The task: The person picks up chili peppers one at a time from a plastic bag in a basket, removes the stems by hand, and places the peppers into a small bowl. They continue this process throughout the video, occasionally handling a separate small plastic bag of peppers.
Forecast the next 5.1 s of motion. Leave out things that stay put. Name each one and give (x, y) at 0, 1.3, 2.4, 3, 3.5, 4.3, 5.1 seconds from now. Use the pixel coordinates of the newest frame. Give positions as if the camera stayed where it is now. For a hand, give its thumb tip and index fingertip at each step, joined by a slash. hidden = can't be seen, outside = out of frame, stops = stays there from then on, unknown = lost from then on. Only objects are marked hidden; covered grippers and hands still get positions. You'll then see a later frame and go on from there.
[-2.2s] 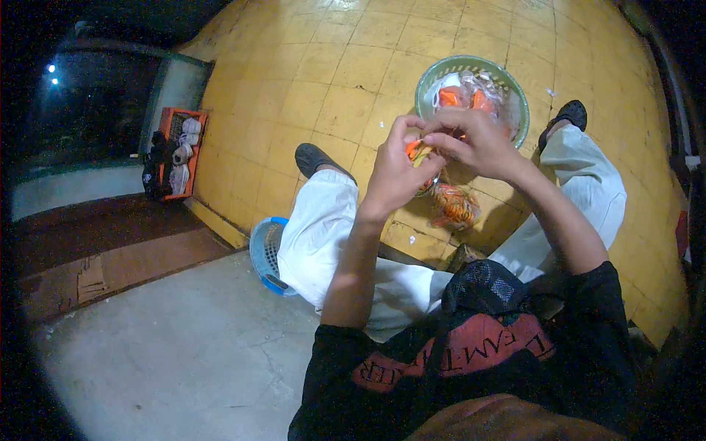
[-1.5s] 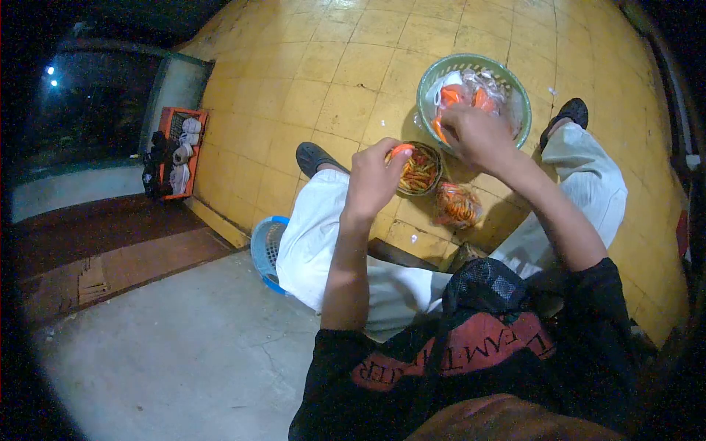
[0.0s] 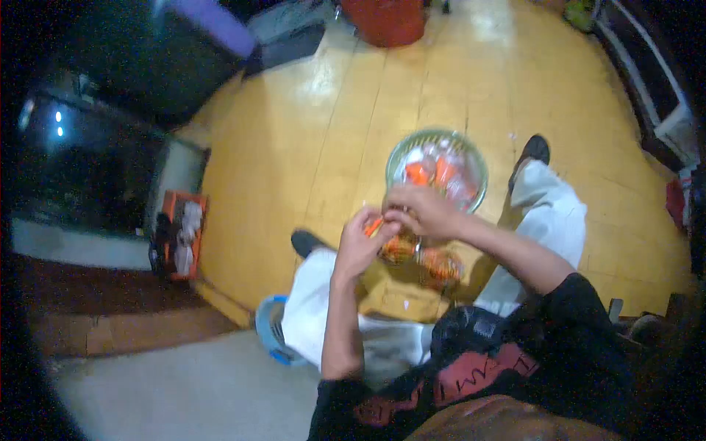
handful of orange chili peppers: (374, 227) hidden (390, 189) (378, 212) (367, 231) (381, 233) hidden
left hand: (397, 223)/(389, 215) (392, 203)/(397, 209) (374, 182)/(384, 184) (376, 212)/(370, 222) (337, 199)/(375, 201) (356, 199)/(388, 201) (378, 222)/(377, 236)
right hand: (390, 216)/(389, 209) (427, 194)/(428, 191) (404, 181)/(401, 178) (424, 181)/(421, 179) (403, 203)/(396, 194) (394, 225)/(389, 218) (417, 184)/(418, 177)

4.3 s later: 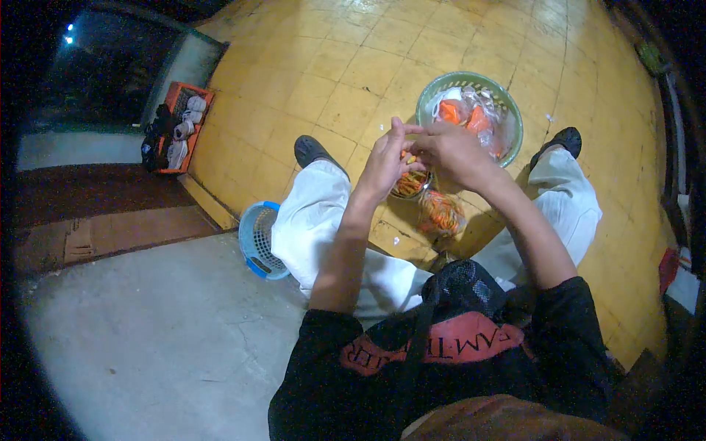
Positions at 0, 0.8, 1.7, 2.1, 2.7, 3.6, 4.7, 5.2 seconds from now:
handful of orange chili peppers: (408, 159) hidden (430, 119) (448, 131) (421, 172) hidden hidden hidden
left hand: (394, 114)/(423, 128) (405, 147)/(398, 161) (409, 95)/(433, 101) (446, 122)/(444, 117) (418, 152)/(410, 150) (400, 119)/(388, 109) (366, 129)/(353, 120) (406, 137)/(402, 139)
right hand: (424, 155)/(421, 146) (458, 122)/(460, 115) (443, 127)/(443, 121) (474, 132)/(472, 127) (449, 181)/(443, 178) (446, 203)/(439, 201) (444, 220)/(438, 209) (445, 203)/(439, 199)

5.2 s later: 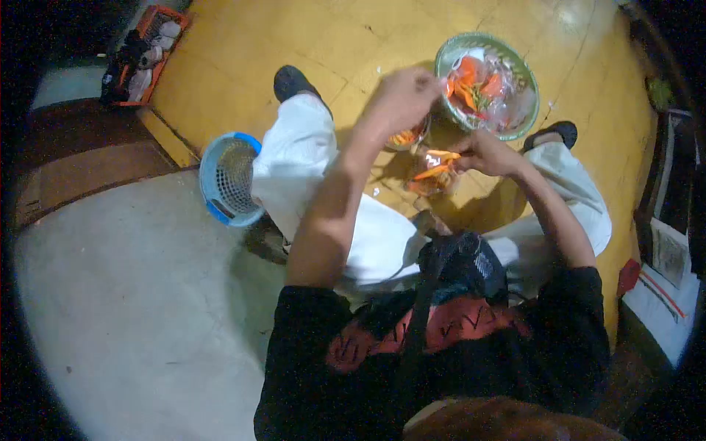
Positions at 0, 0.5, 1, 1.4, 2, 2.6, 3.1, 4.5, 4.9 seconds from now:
handful of orange chili peppers: (438, 163) (471, 134) (467, 110) (458, 81) (396, 85) (434, 94) (428, 88) stops
left hand: (445, 80)/(430, 83) (474, 75)/(507, 113) (478, 56)/(491, 77) (484, 68)/(479, 78) (422, 87)/(405, 82) (456, 106)/(441, 106) (444, 84)/(432, 88) (441, 91)/(429, 91) (443, 85)/(436, 92)
right hand: (459, 163)/(451, 157) (493, 136)/(477, 105) (517, 89)/(513, 79) (507, 86)/(503, 102) (494, 98)/(494, 90) (468, 97)/(474, 101) (464, 89)/(475, 91) (469, 86)/(466, 79) (467, 86)/(462, 83)

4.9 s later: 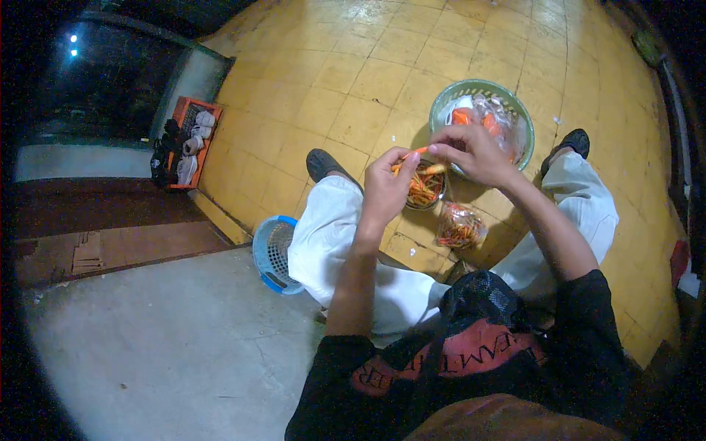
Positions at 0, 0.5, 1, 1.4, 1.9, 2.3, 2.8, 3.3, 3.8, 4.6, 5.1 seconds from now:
handful of orange chili peppers: (404, 161) (401, 168) (415, 172) (414, 161) (389, 186) (415, 187) (410, 176) (407, 174) (403, 173) hidden hidden
left hand: (417, 153)/(417, 158) (414, 155)/(409, 161) (405, 146)/(423, 157) (412, 150)/(419, 160) (362, 138)/(403, 140) (390, 137)/(432, 146) (433, 160)/(431, 165) (423, 163)/(414, 164) (396, 145)/(406, 139) (384, 146)/(374, 140) (435, 158)/(429, 158)
right hand: (435, 147)/(434, 145) (455, 146)/(452, 140) (433, 166)/(428, 154) (434, 153)/(437, 151) (427, 157)/(423, 143) (431, 174)/(431, 166) (440, 162)/(444, 161) (477, 129)/(477, 123) (440, 167)/(444, 159) (446, 205)/(448, 201) (444, 208)/(448, 212)

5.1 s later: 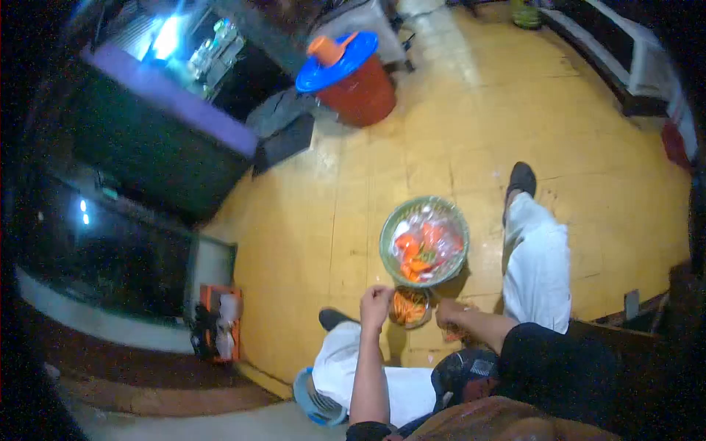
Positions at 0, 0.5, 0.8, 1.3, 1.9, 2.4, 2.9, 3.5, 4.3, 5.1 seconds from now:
handful of orange chili peppers: hidden hidden hidden hidden hidden hidden hidden (397, 323) (370, 311) (364, 313)
left hand: (388, 287)/(387, 288) (416, 300)/(413, 296) (405, 295)/(405, 297) (410, 300)/(401, 306) (411, 310)/(404, 309) (413, 297)/(406, 293) (384, 292)/(377, 285) (370, 298)/(388, 293) (365, 294)/(372, 287) (354, 304)/(365, 304)
right hand: (437, 312)/(443, 313) (415, 309)/(417, 305) (416, 303)/(418, 299) (455, 321)/(452, 321) (461, 300)/(450, 302) (467, 298)/(451, 299) (455, 322)/(454, 314) (402, 325)/(399, 323) (361, 288)/(362, 284) (365, 280)/(373, 283)

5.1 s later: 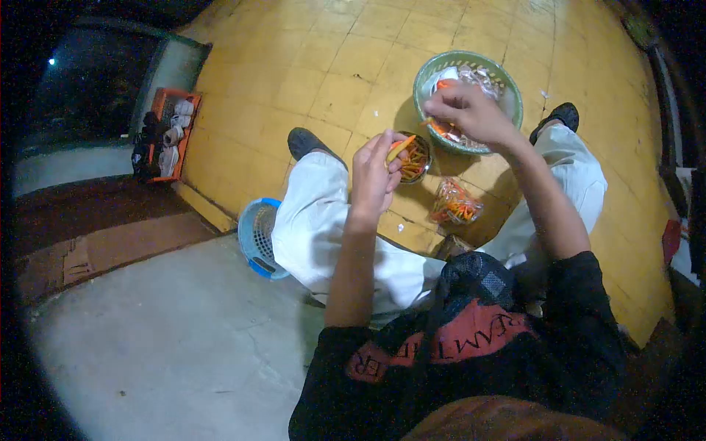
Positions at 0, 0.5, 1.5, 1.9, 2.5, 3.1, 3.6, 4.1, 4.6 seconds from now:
handful of orange chili peppers: (398, 149) (406, 149) (391, 161) (378, 161) (380, 156) (376, 156) (382, 159) (396, 134) (443, 151)
left hand: (390, 131)/(402, 137) (402, 134)/(409, 135) (414, 148)/(415, 151) (394, 145)/(390, 144) (395, 131)/(407, 138) (394, 134)/(402, 143) (397, 136)/(393, 142) (415, 110)/(406, 109) (410, 92)/(459, 110)
right hand: (428, 105)/(431, 115) (427, 128)/(431, 125) (416, 139)/(421, 131) (454, 104)/(452, 95) (419, 151)/(412, 139) (419, 128)/(425, 124) (408, 142)/(417, 140) (444, 134)/(442, 118) (457, 129)/(450, 113)

